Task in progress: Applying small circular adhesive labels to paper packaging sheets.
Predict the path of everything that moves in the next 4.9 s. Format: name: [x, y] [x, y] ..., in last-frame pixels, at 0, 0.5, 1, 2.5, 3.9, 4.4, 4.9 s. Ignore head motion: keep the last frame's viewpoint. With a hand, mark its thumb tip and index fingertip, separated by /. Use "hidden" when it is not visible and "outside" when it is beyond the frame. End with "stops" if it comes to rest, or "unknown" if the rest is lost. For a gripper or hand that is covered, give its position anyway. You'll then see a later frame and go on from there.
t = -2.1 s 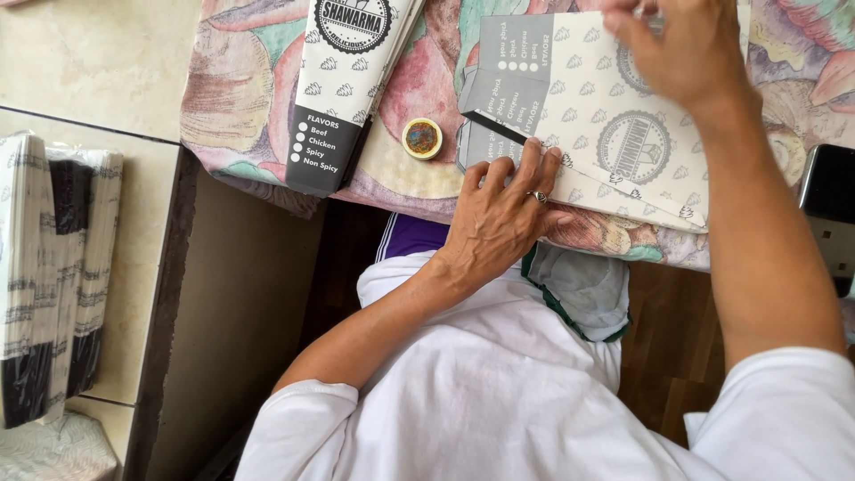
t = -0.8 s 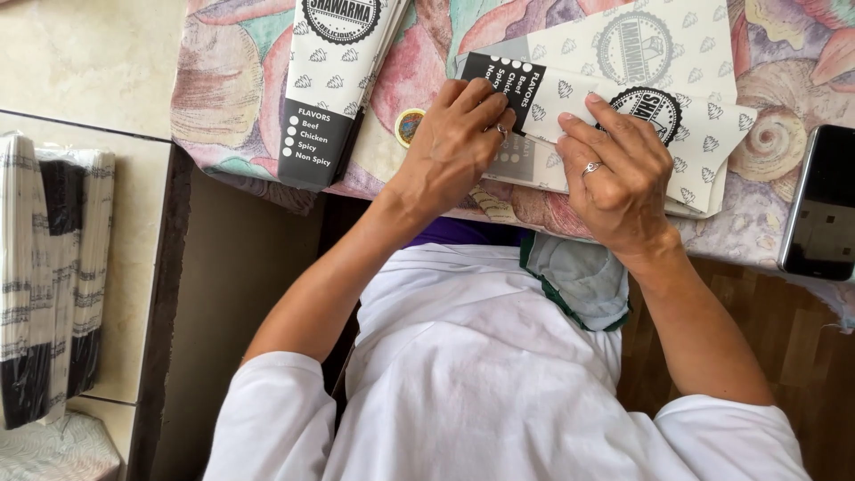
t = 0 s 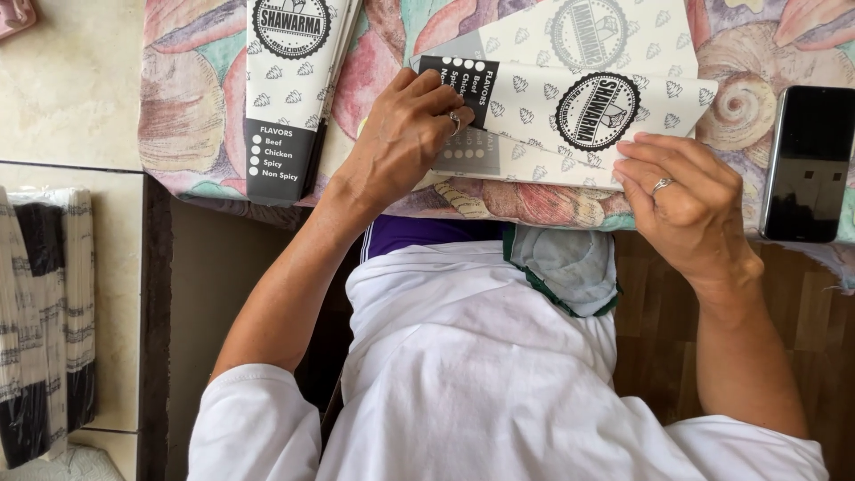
printed shawarma paper wrapper: [564, 107] [564, 109] [565, 114] [561, 113] [549, 119] [544, 110] [552, 112]
small round yellow jar: [369, 135] [369, 135] [369, 135] [369, 135] [503, 112] [434, 71] [630, 75]
left hand: [454, 112]/[447, 130] [465, 112]/[469, 119] [462, 122]/[465, 123] [497, 161]/[515, 135] [498, 195]/[542, 145] [494, 185]/[539, 146] [499, 191]/[547, 143]
right hand: [622, 158]/[620, 162] [624, 160]/[625, 167] [626, 160]/[630, 172] [648, 172]/[610, 173] [502, 111]/[487, 103] [424, 88]/[413, 62] [612, 89]/[617, 81]

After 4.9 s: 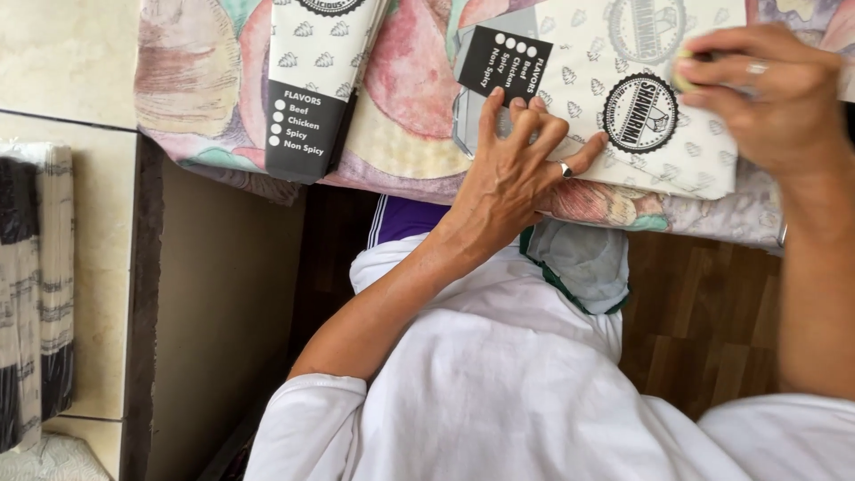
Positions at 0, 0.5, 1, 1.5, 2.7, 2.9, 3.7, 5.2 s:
printed shawarma paper wrapper: [608, 103] [615, 102] [607, 105] [609, 103] [606, 109] [612, 107] [615, 107] outside
small round yellow jar: [691, 71] [489, 57] [746, 96] [467, 41] [661, 77] [792, 98] [500, 58] [783, 102]
left hand: [538, 182]/[605, 135] [533, 192]/[602, 140] [543, 206]/[609, 137] [539, 210]/[591, 148] [545, 207]/[612, 138] [546, 216]/[617, 137] [549, 211]/[595, 146] [354, 17]/outside
right hand: [671, 85]/[680, 76] [485, 69]/[489, 57] [722, 106]/[746, 81] [457, 60]/[462, 41] [643, 87]/[653, 65] [748, 110]/[779, 89] [498, 79]/[499, 58] [757, 117]/[790, 87]

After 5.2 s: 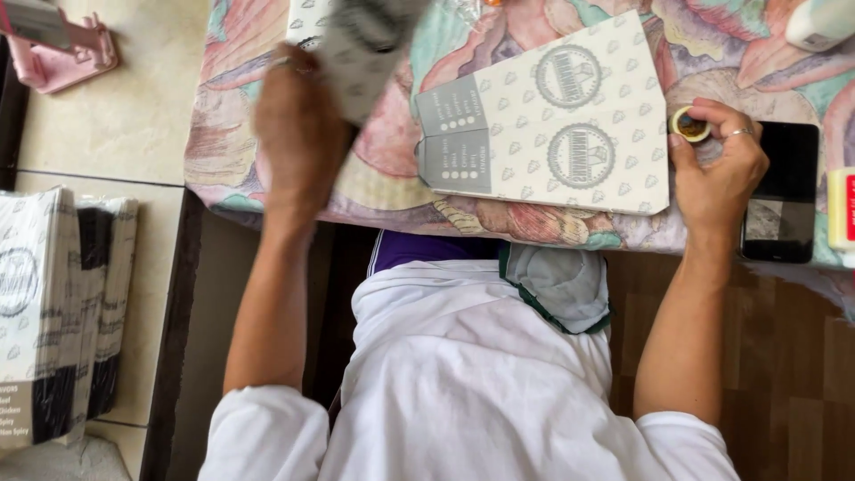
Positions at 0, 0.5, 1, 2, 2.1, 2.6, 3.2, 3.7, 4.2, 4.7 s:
printed shawarma paper wrapper: [363, 53] [323, 94] stops
left hand: [326, 91]/[322, 71] [346, 150]/[294, 130] [347, 150]/[302, 117] [500, 195]/[492, 184] [504, 199]/[493, 181] [486, 199]/[472, 139] [465, 197]/[440, 141] [474, 193]/[451, 159] stops
right hand: [677, 139]/[691, 112] [686, 140]/[694, 120] [686, 129]/[706, 111] [610, 208]/[613, 197] [610, 206]/[612, 197] [621, 212]/[661, 177] [629, 209]/[663, 187] [630, 213]/[662, 188] [555, 201]/[562, 179] [556, 199]/[563, 181]

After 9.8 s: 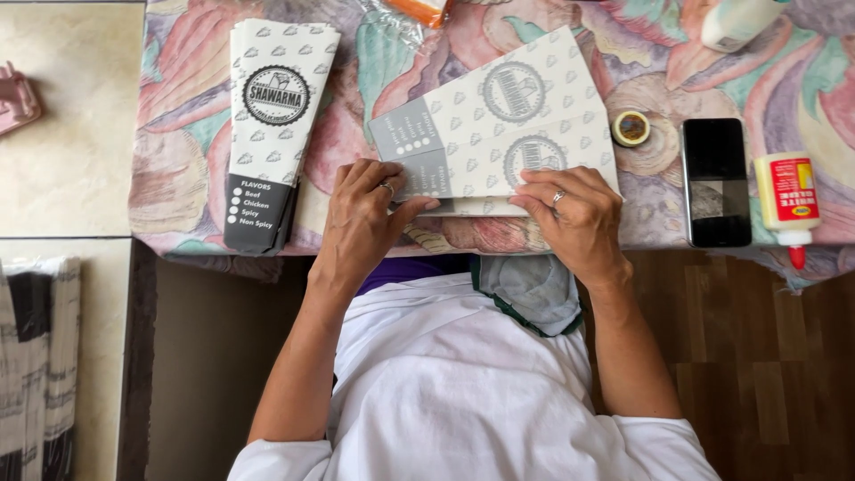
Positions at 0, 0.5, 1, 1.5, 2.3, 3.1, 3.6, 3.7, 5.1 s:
left hand: [436, 201]/[406, 183] [430, 193]/[403, 188] [430, 204]/[399, 194] [402, 203]/[399, 205] [402, 204]/[395, 207] [404, 198]/[393, 204] [403, 196]/[394, 203] [403, 196]/[394, 203] [460, 248]/[448, 209]
right hand: [512, 194]/[518, 194] [510, 194]/[518, 192] [453, 198]/[460, 200] [452, 204]/[455, 204] [453, 203]/[462, 207] [464, 199]/[463, 193] [466, 197]/[464, 192] [466, 197]/[463, 192] [494, 198]/[500, 194]

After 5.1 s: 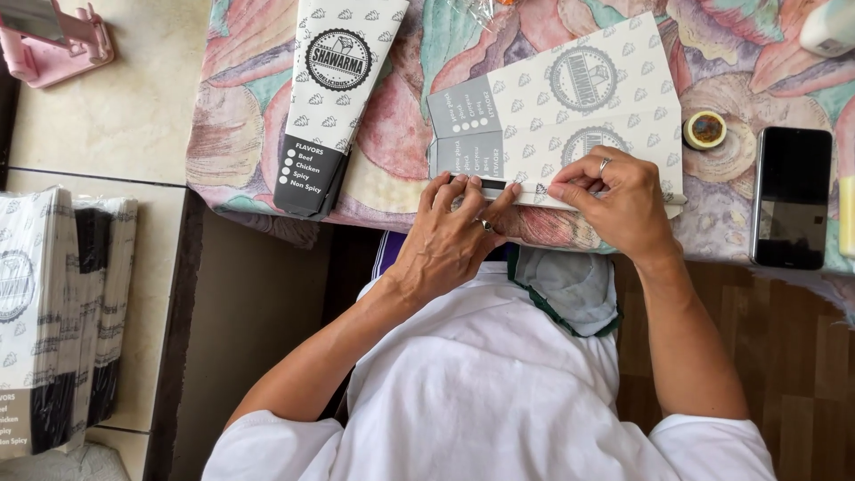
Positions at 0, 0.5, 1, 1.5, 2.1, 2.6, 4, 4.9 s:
small round yellow jar: [704, 130] [704, 130] [704, 130] [704, 130] [704, 130] [704, 130] [600, 189] [674, 203]
left hand: [508, 235]/[500, 194] [507, 257]/[541, 191] [505, 259]/[547, 188] [507, 253]/[553, 185] [496, 258]/[548, 189] [498, 251]/[556, 187] [503, 245]/[550, 188] [504, 248]/[550, 187]
right hand: [549, 187]/[556, 184] [556, 191]/[570, 186] [583, 192]/[593, 191] [595, 194]/[608, 193] [602, 192]/[614, 190] [613, 194]/[632, 193] [594, 193]/[603, 177] [656, 212]/[668, 192]

